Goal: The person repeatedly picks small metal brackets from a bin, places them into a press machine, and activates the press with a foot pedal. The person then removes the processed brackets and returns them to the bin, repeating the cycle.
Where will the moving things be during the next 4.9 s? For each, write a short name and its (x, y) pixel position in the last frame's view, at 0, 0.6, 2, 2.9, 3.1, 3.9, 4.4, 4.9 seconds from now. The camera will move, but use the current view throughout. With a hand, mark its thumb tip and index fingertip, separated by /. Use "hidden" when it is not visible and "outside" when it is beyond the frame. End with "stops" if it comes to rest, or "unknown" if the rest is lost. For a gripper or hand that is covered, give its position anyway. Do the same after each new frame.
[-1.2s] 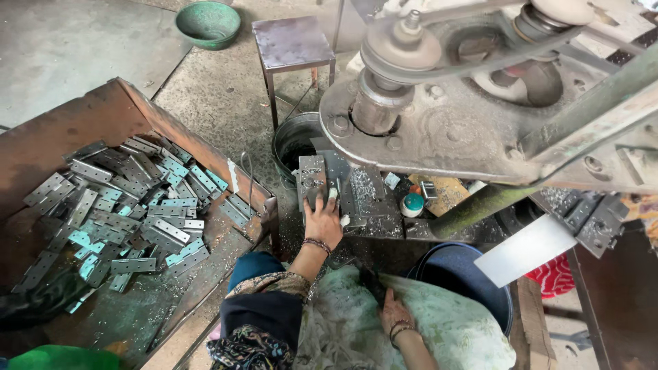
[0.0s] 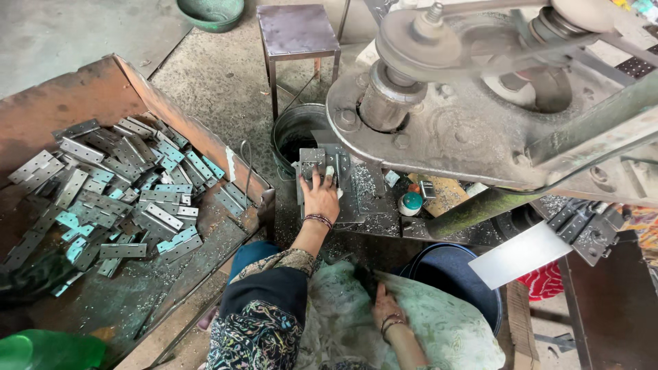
steel hinge with holes: (180, 246) (180, 246) (183, 241) (340, 181) (338, 176) (340, 174) stops
dark green wrapped lever handle: (367, 282) (371, 276) (389, 266) (379, 273) (378, 273) (377, 272) (377, 272) (368, 279)
left hand: (333, 194)/(332, 185) (335, 197)/(334, 185) (172, 239)/(141, 236) (348, 232)/(364, 220) (343, 226)/(347, 206) (344, 222)/(333, 218) (341, 218)/(337, 215) (341, 213)/(335, 210)
right hand: (378, 299)/(385, 279) (377, 300)/(385, 276) (387, 280)/(392, 253) (381, 292)/(389, 264) (380, 293)/(389, 265) (381, 293)/(388, 266) (383, 293)/(390, 267) (378, 305)/(384, 282)

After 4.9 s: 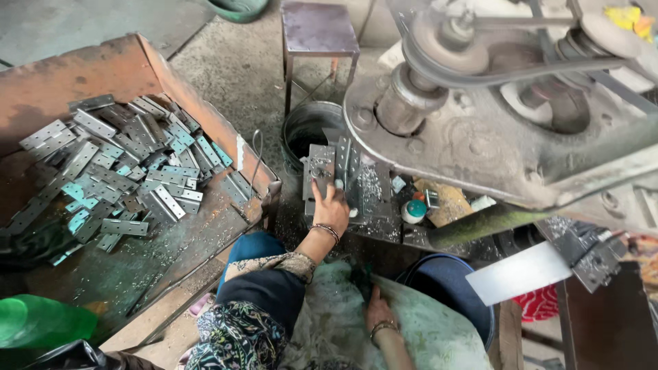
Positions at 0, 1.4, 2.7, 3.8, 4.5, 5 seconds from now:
steel hinge with holes: (347, 170) (348, 173) (348, 202) (347, 197) (348, 182) (349, 173)
left hand: (345, 213)/(339, 209) (338, 202)/(338, 188) (335, 230)/(338, 216) (344, 220)/(340, 205) (344, 215)/(338, 211) (342, 202)/(339, 196)
right hand: (372, 309)/(379, 287) (373, 304)/(382, 281) (374, 298)/(387, 268) (353, 237)/(355, 216) (373, 307)/(379, 285) (379, 301)/(384, 276)

